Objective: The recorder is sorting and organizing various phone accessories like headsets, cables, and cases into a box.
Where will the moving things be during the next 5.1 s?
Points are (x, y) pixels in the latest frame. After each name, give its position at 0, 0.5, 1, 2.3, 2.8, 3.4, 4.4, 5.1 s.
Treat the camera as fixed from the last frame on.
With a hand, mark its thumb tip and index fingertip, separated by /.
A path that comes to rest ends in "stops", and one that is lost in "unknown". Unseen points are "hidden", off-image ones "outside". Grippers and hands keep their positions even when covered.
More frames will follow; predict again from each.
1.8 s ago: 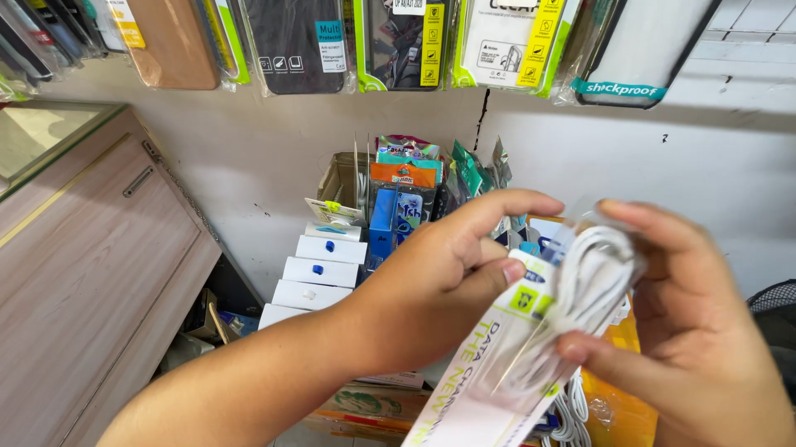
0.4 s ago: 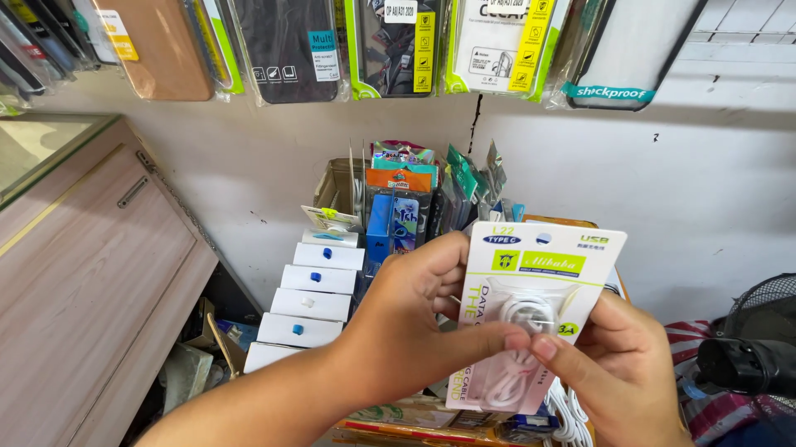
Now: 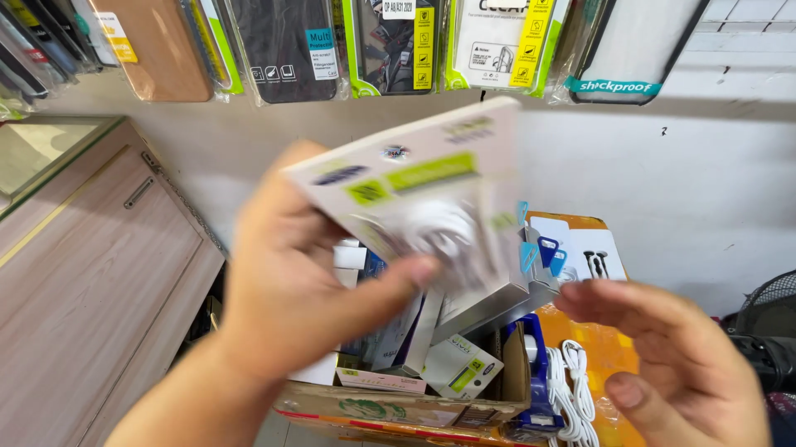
white and green Type-C cable backing card: (423, 205) (397, 237) (400, 150) (351, 206) stops
coiled white cable in clear blister: (442, 242) (417, 276) (393, 168) (353, 213) stops
coiled white USB cable: (578, 385) (578, 385) (578, 385) (578, 385) (578, 385) (686, 326) (636, 314) (645, 337)
clear plastic blister tray: hidden hidden hidden hidden hidden (436, 275) (637, 305) (645, 330)
white and green Micro cable backing card: (382, 381) (382, 381) (382, 381) (382, 381) (382, 381) (382, 381) (382, 381) (391, 355)
left hand: (427, 270)/(395, 181) (390, 249)/(369, 162) (385, 176)/(371, 168) (405, 276)/(400, 258) (363, 336)/(374, 312) (394, 279)/(409, 265) (382, 283)/(367, 254) (369, 330)/(374, 310)
right hand: (606, 367)/(600, 289) (610, 362)/(591, 327) (627, 374)/(606, 345) (641, 403)/(632, 369) (598, 382)/(622, 388) (672, 338)/(702, 298) (638, 334)/(651, 302) (644, 352)/(655, 321)

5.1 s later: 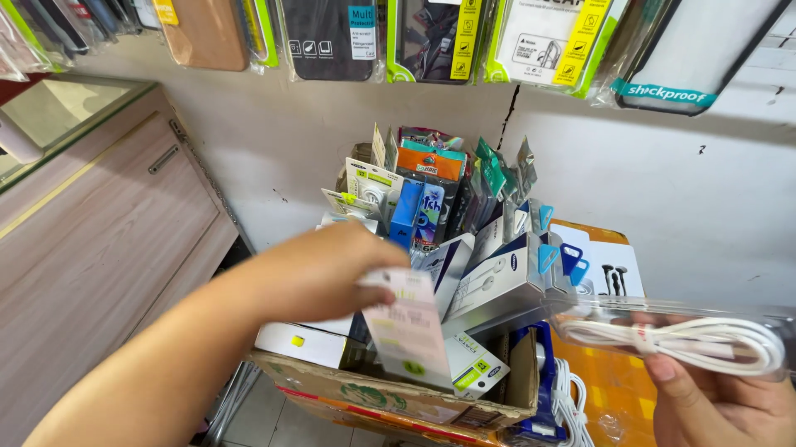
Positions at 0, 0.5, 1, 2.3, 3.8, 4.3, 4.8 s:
coiled white USB cable: (665, 341) (663, 303) (588, 238) (573, 311) (432, 207) (447, 218) (447, 218)
clear plastic blister tray: (665, 335) (651, 299) (590, 228) (568, 313) (431, 213) (447, 218) (447, 218)
white and green Micro cable backing card: (408, 329) (423, 340) (476, 363) (537, 380) (445, 193) (467, 195) (467, 195)
left hand: (387, 304)/(393, 286) (386, 262)/(368, 290) (418, 300)/(548, 270) (464, 341)/(572, 356) (288, 288)/(359, 251) (236, 307)/(310, 243) (360, 299)/(401, 255)
right hand: (661, 357)/(677, 327) (681, 321)/(687, 282) (603, 254)/(619, 186) (567, 328)/(609, 207) (444, 195)/(441, 166) (386, 275)/(402, 250) (452, 285)/(491, 237)

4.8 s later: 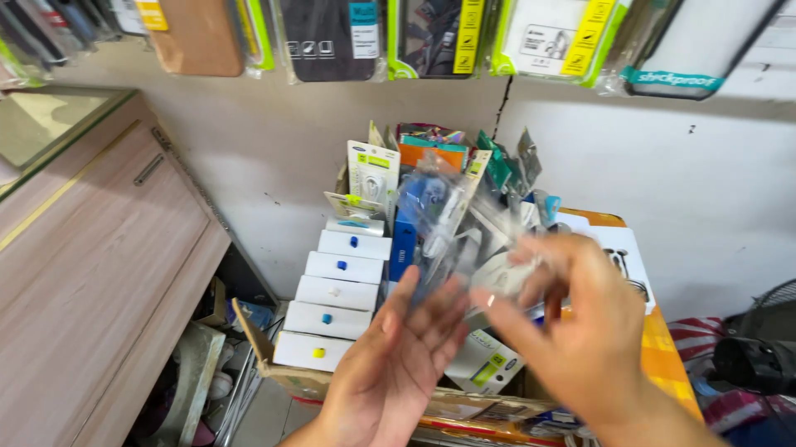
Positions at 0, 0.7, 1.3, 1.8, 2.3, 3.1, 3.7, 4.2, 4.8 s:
coiled white USB cable: hidden (606, 411) (595, 400) (533, 346) (487, 305) (620, 312) (605, 338) (649, 357) (730, 331)
clear plastic blister tray: (466, 236) (550, 351) (540, 347) (536, 353) (482, 298) (612, 307) (598, 334) (642, 352) (729, 322)
left hand: (380, 320)/(415, 267) (502, 323)/(549, 315) (489, 324)/(529, 306) (477, 344)/(520, 300) (394, 311)/(468, 274) (491, 382)/(507, 389) (472, 390)/(511, 405) (498, 384)/(499, 379) (499, 288)/(512, 273)
right hand: (475, 299)/(512, 247) (606, 401)/(628, 399) (610, 414)/(615, 405) (579, 395)/(577, 344) (513, 393)/(493, 311) (646, 369)/(649, 312) (621, 389)/(622, 338) (673, 417)/(664, 360) (749, 376)/(719, 322)

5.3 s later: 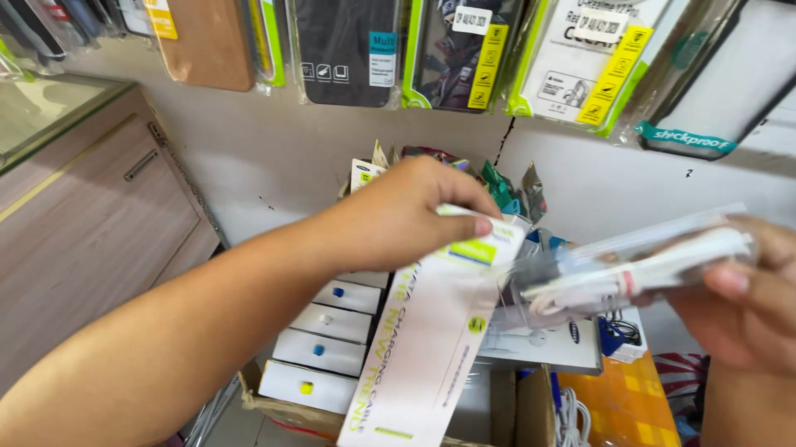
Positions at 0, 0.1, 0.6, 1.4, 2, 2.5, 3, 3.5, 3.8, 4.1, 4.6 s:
coiled white USB cable: (634, 276) (608, 248) (484, 259) (486, 222) (480, 234) (494, 243) (454, 252) (416, 357) (409, 356) (331, 147) hidden
clear plastic blister tray: (628, 267) (602, 242) (479, 251) (489, 214) (482, 229) (498, 232) (452, 246) (418, 352) (410, 351) (327, 146) hidden
white and green Micro cable backing card: (429, 335) (423, 348) (408, 331) (428, 326) (432, 332) (433, 332) (439, 338) (428, 336) (422, 325) (350, 126) (384, 170)
left hand: (486, 230)/(496, 221) (485, 248)/(496, 246) (405, 269)/(444, 244) (393, 260)/(447, 249) (388, 301)/(454, 257) (383, 310)/(462, 261) (387, 315)/(461, 272) (375, 305)/(441, 228) (360, 285)/(427, 221) (281, 138)/(323, 72) (346, 170)/(385, 144)
right hand: (728, 278)/(680, 251) (693, 232)/(653, 223) (534, 267)/(532, 247) (481, 255)/(465, 227) (465, 284)/(465, 208) (477, 300)/(473, 223) (441, 322)/(501, 164) (443, 398)/(427, 304) (456, 370)/(437, 332) (521, 354)/(542, 290) (525, 365)/(543, 314)

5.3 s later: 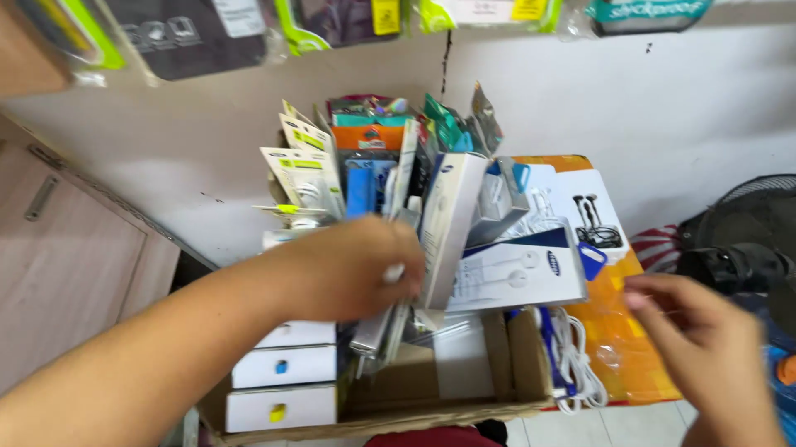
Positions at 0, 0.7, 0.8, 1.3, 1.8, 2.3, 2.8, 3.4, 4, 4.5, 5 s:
coiled white USB cable: (578, 358) (578, 358) (578, 358) (568, 347) (659, 283) (514, 321) (491, 264) (662, 280) (657, 259) (676, 219) (525, 285)
clear plastic blister tray: hidden hidden hidden hidden (465, 288) (503, 324) (487, 246) (653, 257) (648, 234) (662, 196) (514, 272)
white and green Micro cable backing card: hidden hidden hidden hidden hidden hidden hidden hidden (436, 274) (420, 336) (426, 324)
silver Samsung earphone box: (510, 273) (510, 273) (510, 273) (510, 273) (510, 273) (510, 273) (510, 273) (513, 261) (553, 287) hidden hidden
slim white and purple box: (386, 292) (375, 262) (375, 262) (375, 262) (375, 262) (375, 262) (383, 261) (394, 260) (369, 395) stops
left hand: (404, 285)/(407, 281) (410, 370)/(424, 332) (418, 369)/(428, 328) (448, 386)/(458, 348) (448, 316)/(462, 264) (498, 393)/(484, 322) (467, 328)/(469, 294) (418, 346)/(412, 344) (415, 216)/(427, 214) (494, 215)/(505, 218) (528, 220)/(538, 218)
right hand: (638, 298)/(638, 284) (565, 324)/(575, 309) (563, 322)/(572, 306) (546, 329)/(549, 291) (661, 277)/(663, 240) (516, 302)/(569, 240) (517, 318)/(517, 246) (673, 320)/(689, 269) (711, 282)/(685, 238) (751, 208)/(737, 173) (557, 255)/(562, 214)

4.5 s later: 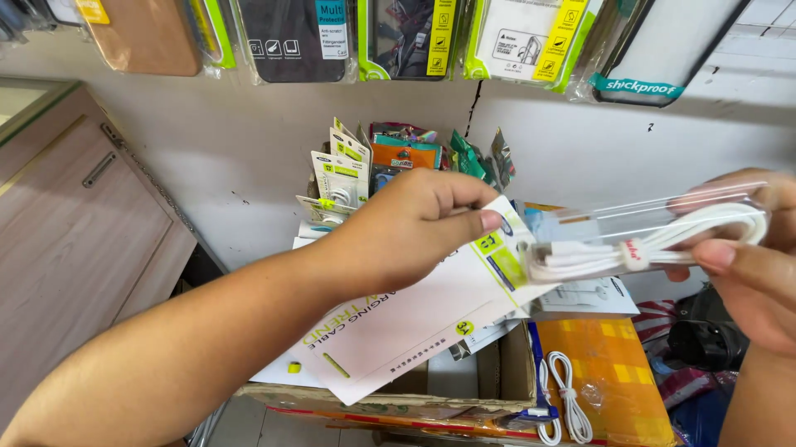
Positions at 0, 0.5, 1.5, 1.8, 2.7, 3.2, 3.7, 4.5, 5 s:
coiled white USB cable: (647, 248) (513, 281) (436, 304) (445, 283) (635, 132) (585, 134) (565, 172) (510, 227) (449, 309)
clear plastic blister tray: (641, 236) (509, 281) (439, 292) (442, 275) (624, 135) (585, 130) (564, 168) (508, 225) (448, 310)
white and green Micro cable backing card: (423, 310) (429, 307) (450, 182) (439, 169) (467, 265) (471, 305) (466, 311) (464, 297) (457, 270)
left hand: (496, 216)/(505, 224) (524, 228)/(533, 232) (417, 90)/(443, 87) (383, 76)/(411, 74) (457, 143)/(477, 150) (484, 187)/(506, 197) (488, 191)/(511, 203) (480, 179)/(507, 183) (440, 143)/(469, 147)
right hand: (712, 252)/(701, 222) (547, 270)/(555, 235) (444, 295)/(440, 255) (449, 272)/(501, 183) (685, 106)/(660, 98) (617, 108)/(626, 99) (595, 151)/(605, 136) (517, 225)/(559, 138) (466, 305)/(476, 224)

